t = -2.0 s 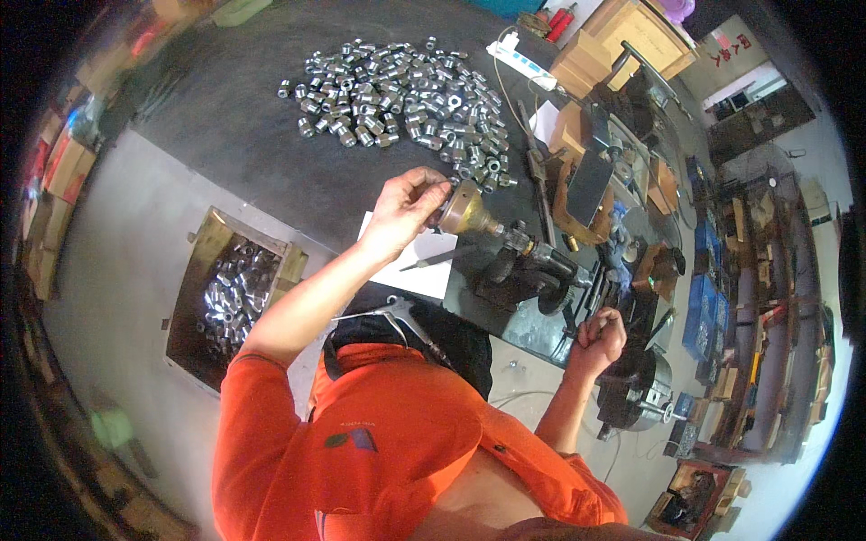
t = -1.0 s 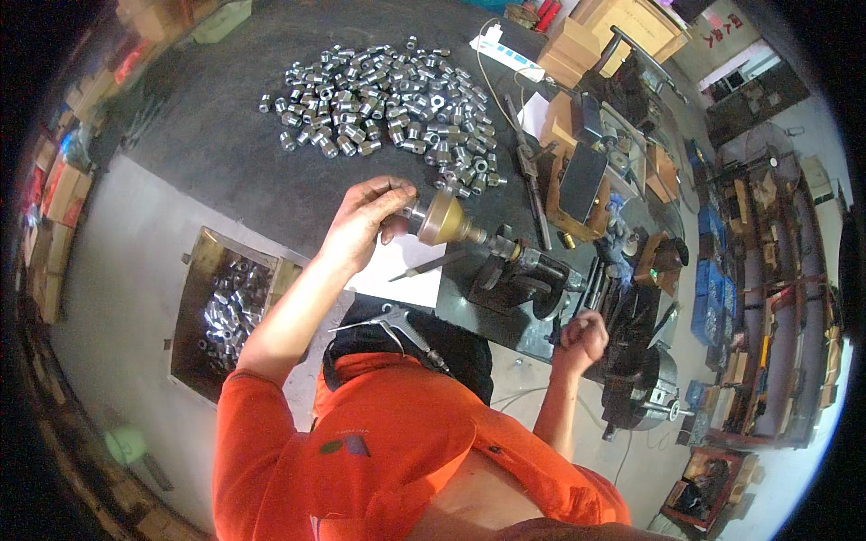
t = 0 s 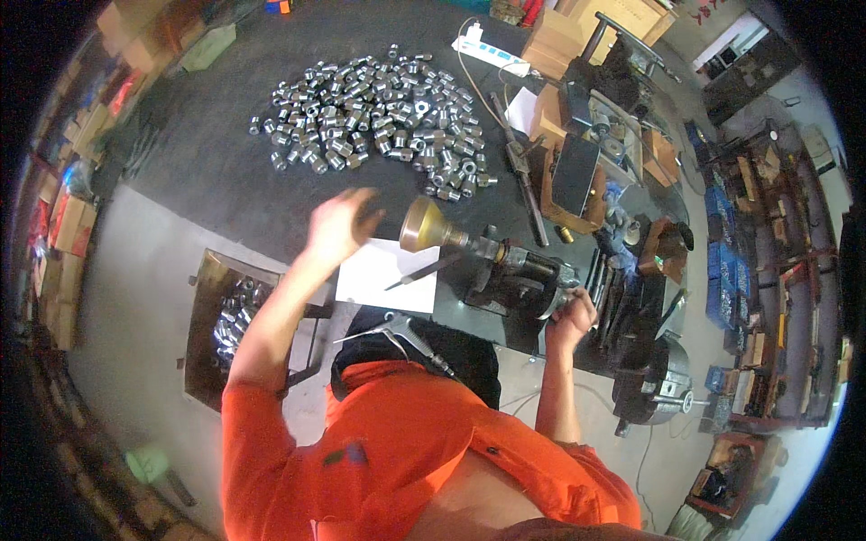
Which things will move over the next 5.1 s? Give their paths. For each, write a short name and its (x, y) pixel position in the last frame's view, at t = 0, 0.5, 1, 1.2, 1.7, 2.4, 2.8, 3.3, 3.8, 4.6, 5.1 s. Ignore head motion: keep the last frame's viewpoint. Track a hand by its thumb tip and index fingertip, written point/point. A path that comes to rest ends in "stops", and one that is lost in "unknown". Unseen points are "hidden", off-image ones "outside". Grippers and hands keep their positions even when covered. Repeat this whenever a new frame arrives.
steel hex fitting: hidden (411, 183) (388, 196) (363, 239) (378, 272) (388, 220) (395, 219) (400, 222) (399, 225) (384, 224) (272, 279)
hand-cranked spindle with brass chuck: (487, 249) (488, 249) (499, 244) (507, 245) (508, 244) (509, 242) (514, 245) (511, 244) (504, 246) (496, 249) (479, 250)
left hand: (372, 217)/(364, 196) (405, 198)/(406, 181) (392, 206)/(390, 193) (371, 246)/(364, 232) (382, 278)/(373, 258) (390, 223)/(396, 207) (395, 227)/(406, 205) (401, 232)/(408, 207) (404, 233)/(409, 209) (385, 194)/(384, 233) (262, 266)/(264, 287)
right hand: (574, 300)/(569, 292) (576, 286)/(570, 276) (576, 287)/(570, 275) (579, 287)/(572, 278) (578, 290)/(573, 281) (578, 290)/(576, 282) (587, 308)/(580, 304) (609, 239)/(601, 237) (588, 304)/(580, 305) (601, 313)/(588, 314) (625, 276)/(616, 272)

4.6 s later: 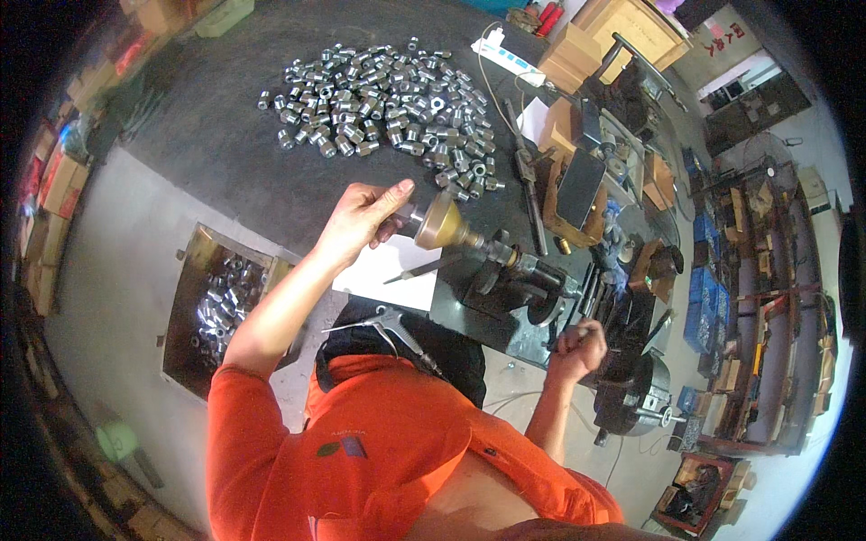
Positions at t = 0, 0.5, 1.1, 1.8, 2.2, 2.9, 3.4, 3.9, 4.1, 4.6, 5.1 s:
steel hex fitting: (402, 214) (270, 257) hidden hidden hidden hidden hidden hidden hidden hidden hidden
steel hex fitting: hidden hidden hidden (383, 214) (376, 213) (390, 273) (381, 266) (410, 210) (412, 208) (413, 215) (419, 212)
hand-cranked spindle with brass chuck: (501, 253) (488, 251) (474, 247) (502, 249) (505, 245) (515, 245) stops
left hand: (408, 184)/(399, 223) (263, 242)/(262, 264) (401, 195)/(401, 178) (386, 218)/(383, 198) (384, 218)/(381, 201) (390, 275)/(389, 261) (388, 272)/(383, 259) (411, 211)/(417, 196) (414, 212)/(421, 196) (412, 220)/(421, 201) (421, 223)/(427, 201)
right hand: (596, 326)/(584, 325) (625, 293)/(617, 288) (575, 283)/(568, 277) (574, 295)/(569, 286) (575, 299)/(570, 292) (578, 304)/(573, 297) (576, 303)/(572, 293) (578, 301)/(573, 294) (579, 307)/(572, 301) (635, 290)/(622, 292) (582, 302)/(574, 300)

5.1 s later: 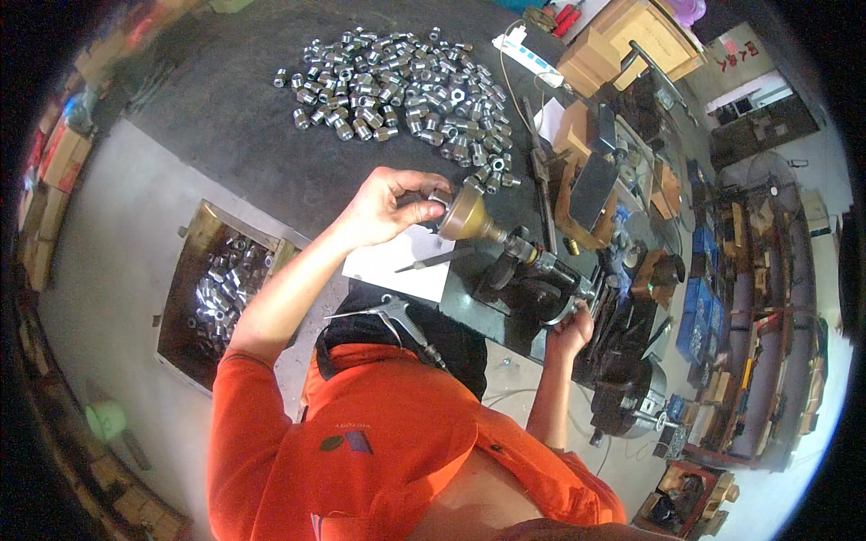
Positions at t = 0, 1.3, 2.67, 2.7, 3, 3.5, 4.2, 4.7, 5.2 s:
steel hex fitting: (472, 184) (472, 184) (460, 178) (456, 178) (403, 241) (392, 235) (431, 201) (433, 209) (439, 206)
hand-cranked spindle with brass chuck: (520, 248) (513, 249) (501, 249) (499, 248) (514, 249) stops
left hand: (441, 215)/(447, 193) (428, 192)/(433, 189) (453, 196)/(458, 177) (451, 199)/(455, 179) (404, 246)/(406, 223) (402, 235)/(401, 222) (430, 202)/(437, 186) (430, 207)/(439, 189) (441, 209)/(445, 193)
right hand: (585, 304)/(578, 302) (588, 293)/(581, 286) (581, 292)/(575, 282) (579, 294)/(574, 283) (577, 303)/(574, 296) (579, 304)/(574, 300) (585, 320)/(576, 316) (624, 261)/(614, 259) (600, 328)/(585, 326)

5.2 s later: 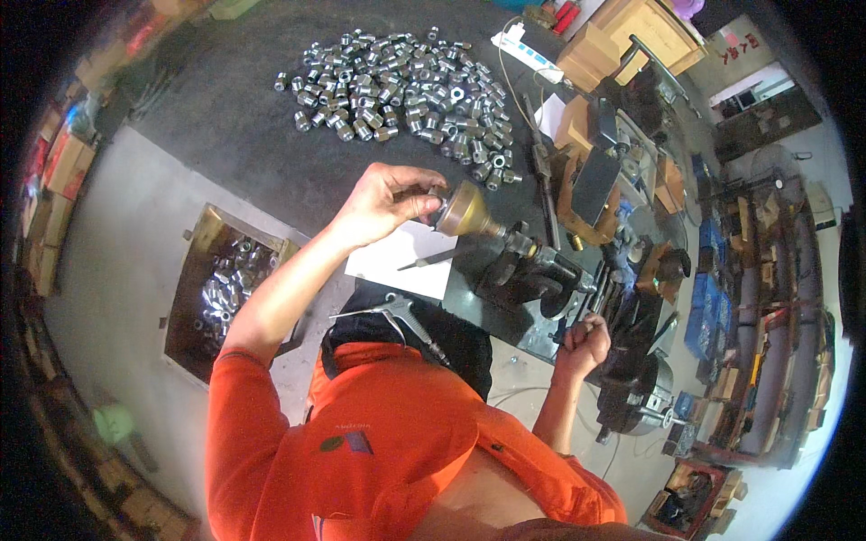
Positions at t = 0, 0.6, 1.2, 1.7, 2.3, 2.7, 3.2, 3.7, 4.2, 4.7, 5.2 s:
steel hex fitting: (437, 203) (435, 204) (427, 201) (392, 215) (309, 237) (268, 233) hidden hidden hidden hidden hidden
steel hex fitting: hidden hidden hidden hidden hidden hidden (452, 136) (394, 254) (394, 241) (432, 202) (430, 201)
hand-cranked spindle with brass chuck: (518, 242) (518, 243) (516, 244) (519, 241) (512, 241) (501, 243) (496, 240) (511, 243) (514, 241) (521, 242) (518, 247)
left hand: (440, 206)/(444, 190) (440, 199)/(443, 191) (430, 195)/(435, 187) (399, 219)/(402, 199) (317, 240)/(309, 224) (275, 231)/(270, 214) (459, 159)/(459, 138) (398, 260)/(398, 240) (402, 247)/(401, 229) (435, 190)/(442, 185) (432, 208)/(444, 193)
right hand: (605, 324)/(589, 322) (590, 291)/(582, 286) (602, 324)/(592, 321) (639, 290)/(631, 282) (591, 284)/(588, 274) (580, 293)/(577, 283) (579, 300)/(573, 295) (583, 300)/(576, 291) (582, 301)/(576, 297) (585, 305)/(579, 300) (638, 292)/(629, 297)

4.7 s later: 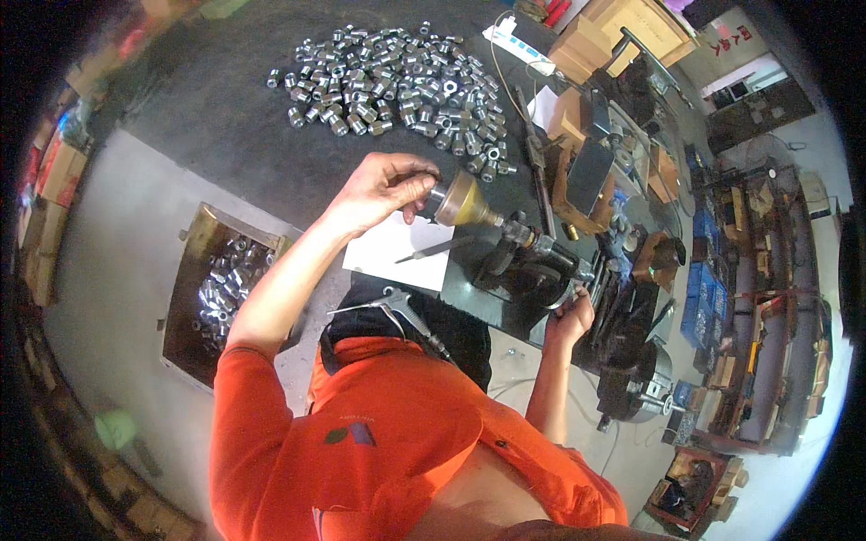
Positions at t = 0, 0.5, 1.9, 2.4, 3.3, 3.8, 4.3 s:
steel hex fitting: (429, 193) (426, 193) (428, 192) (417, 185) (259, 265) hidden hidden
hand-cranked spindle with brass chuck: (517, 233) (514, 237) (515, 230) (512, 230) (522, 227) (499, 233) (495, 231)
left hand: (432, 181)/(438, 177) (429, 199)/(440, 184) (430, 176)/(433, 181) (418, 188)/(419, 178) (263, 274)/(252, 259) (385, 186)/(384, 165) (455, 181)/(456, 166)
right hand: (582, 293)/(576, 289) (635, 279)/(626, 284) (634, 271)/(626, 265) (594, 253)/(587, 249) (588, 277)/(584, 265) (581, 285)/(577, 279) (577, 291)/(574, 287)

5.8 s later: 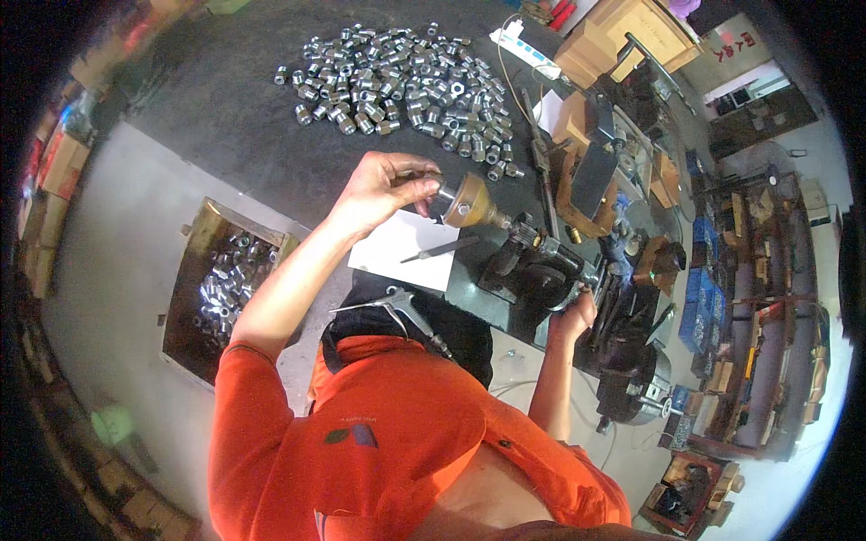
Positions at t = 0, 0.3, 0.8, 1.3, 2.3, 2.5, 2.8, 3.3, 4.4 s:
steel hex fitting: (434, 189) (437, 192) (443, 196) (443, 195) (442, 194) (442, 190) (437, 194) (432, 187) (271, 263)
left hand: (437, 188)/(440, 175) (438, 192)/(445, 177) (446, 198)/(452, 180) (447, 190)/(451, 183) (453, 191)/(457, 184) (456, 185)/(459, 182) (444, 183)/(449, 180) (441, 191)/(444, 176) (280, 267)/(267, 251)
right hand: (584, 291)/(579, 283) (595, 309)/(584, 308) (613, 250)/(604, 247) (589, 299)/(581, 297) (592, 301)/(585, 299) (596, 267)/(590, 260) (640, 265)/(630, 260) (592, 271)/(584, 268) (585, 280)/(581, 271)

